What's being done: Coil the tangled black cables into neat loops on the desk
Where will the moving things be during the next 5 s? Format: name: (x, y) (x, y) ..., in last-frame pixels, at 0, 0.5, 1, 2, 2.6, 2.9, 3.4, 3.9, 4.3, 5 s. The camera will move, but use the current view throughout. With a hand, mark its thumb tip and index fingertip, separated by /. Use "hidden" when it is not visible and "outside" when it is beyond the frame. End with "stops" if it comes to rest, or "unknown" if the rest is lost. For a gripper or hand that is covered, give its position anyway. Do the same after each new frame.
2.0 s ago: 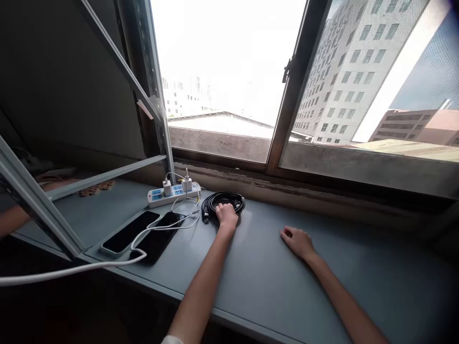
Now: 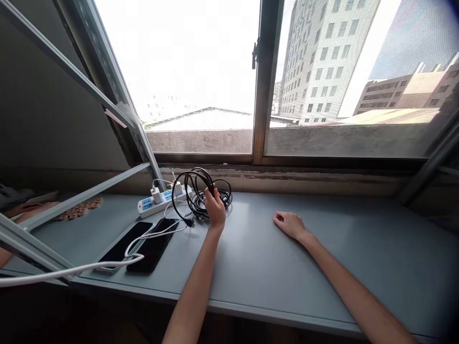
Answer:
black HDMI cable: (194, 195) (213, 203) (212, 200) (206, 192) (217, 183) (239, 171) (261, 181) (278, 178) (271, 174) (279, 160)
left hand: (214, 190)/(214, 186) (233, 205)/(233, 205) (226, 198)/(227, 201) (203, 190)/(203, 187) (204, 161)/(206, 158) (231, 134)/(236, 135) (251, 150)/(252, 151) (265, 142)/(266, 169) (276, 146)/(272, 156) (243, 123)/(250, 149)
right hand: (274, 217)/(280, 223) (273, 217)/(279, 222) (273, 216)/(279, 222) (272, 217)/(278, 221) (271, 216)/(276, 219) (271, 209)/(273, 219) (299, 179)/(282, 180) (288, 159)/(279, 160) (265, 180)/(259, 173) (306, 148)/(297, 137)

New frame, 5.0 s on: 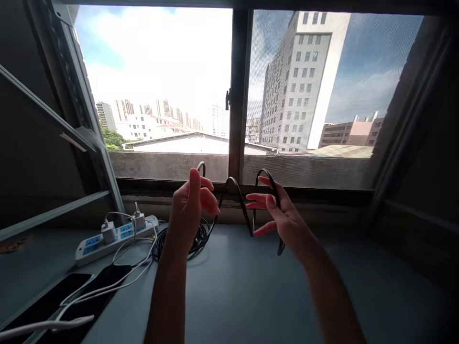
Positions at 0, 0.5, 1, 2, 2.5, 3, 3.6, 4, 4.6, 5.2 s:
black HDMI cable: (240, 204) (245, 209) (262, 236) (257, 223) (269, 220) (298, 208) (266, 192) (257, 202) (259, 218) (251, 212)
left hand: (199, 168)/(212, 191) (194, 174)/(206, 207) (247, 192)/(243, 231) (236, 193)/(228, 225) (247, 194)/(244, 210) unknown
right hand: (265, 193)/(261, 178) (274, 184)/(254, 185) (247, 238)/(243, 201) (268, 202)/(279, 228) (277, 205)/(301, 230) (308, 203)/(341, 243) (282, 183)/(285, 194) (271, 203)/(294, 163) (277, 195)/(264, 183) unknown

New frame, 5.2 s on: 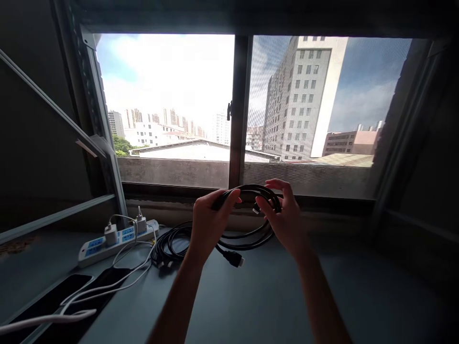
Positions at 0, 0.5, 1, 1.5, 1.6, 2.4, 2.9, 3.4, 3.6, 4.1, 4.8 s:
black HDMI cable: (246, 216) (239, 214) (247, 225) (257, 221) (254, 222) (252, 226) (256, 234) (271, 212) (264, 210) (248, 218) (244, 220)
left hand: (241, 192)/(240, 204) (220, 190)/(214, 214) (206, 188)/(204, 220) (252, 210)/(237, 220) (244, 202)/(233, 215) (236, 193)/(228, 214) (242, 196)/(236, 217) (242, 189)/(246, 207) (233, 187)/(241, 208) (230, 185)/(229, 210) (233, 186)/(221, 211)

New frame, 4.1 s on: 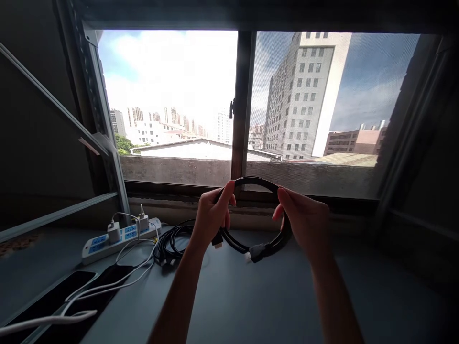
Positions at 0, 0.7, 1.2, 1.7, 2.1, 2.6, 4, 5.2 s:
black HDMI cable: (254, 216) (249, 218) (243, 211) (241, 216) (239, 246) (235, 249) stops
black HDMI cable: (176, 244) (176, 244) (176, 244) (176, 244) (176, 244) (176, 244) (197, 239) (215, 256)
left hand: (234, 183)/(232, 208) (238, 184)/(224, 209) (238, 194)/(227, 205) (236, 199)/(232, 208) (231, 232)/(227, 234) (223, 218)/(220, 222) (180, 193)/(177, 192) (210, 184)/(207, 178)
right hand: (278, 191)/(270, 189) (265, 195)/(260, 181) (257, 218)/(258, 188) (256, 218)/(256, 203) (249, 239)/(252, 235) (250, 230)/(252, 228) (297, 192)/(290, 192) (218, 235)/(220, 237)

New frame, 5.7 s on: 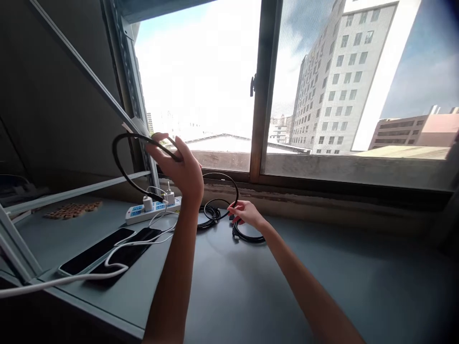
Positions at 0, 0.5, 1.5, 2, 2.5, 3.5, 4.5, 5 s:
black HDMI cable: (183, 177) (193, 175) (252, 186) (234, 189) (228, 179) (249, 201) (246, 192) (275, 187)
left hand: (176, 141)/(173, 140) (160, 140)/(155, 135) (218, 146)/(222, 151) (223, 143)/(214, 178) (221, 144)/(219, 180) (254, 171)/(243, 159) (250, 164)/(238, 178) (277, 198)/(275, 230)
right hand: (228, 208)/(229, 211) (250, 175)/(248, 176) (303, 152)/(292, 156) (235, 179)/(234, 187) (242, 176)/(247, 175) (273, 175)/(275, 183) (255, 174)/(280, 197) (267, 173)/(286, 200)

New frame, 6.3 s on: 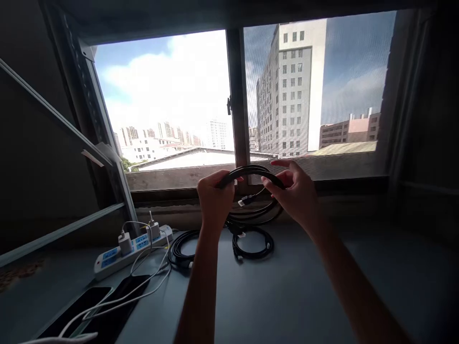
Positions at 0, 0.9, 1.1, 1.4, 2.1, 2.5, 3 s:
black HDMI cable: (252, 196) (262, 189) (263, 195) (251, 197) (265, 203) (253, 217) (253, 237)
left hand: (233, 181)/(242, 182) (239, 176)/(238, 184) (244, 178)/(246, 181) (231, 178)/(235, 178) (249, 188)/(251, 189) (241, 204)/(246, 204) (239, 230)/(236, 225)
right hand: (264, 180)/(270, 167) (269, 174)/(274, 205) (273, 179)/(275, 211) (259, 176)/(252, 176) (273, 169)/(265, 159) (265, 203)/(257, 191) (256, 226)/(257, 225)

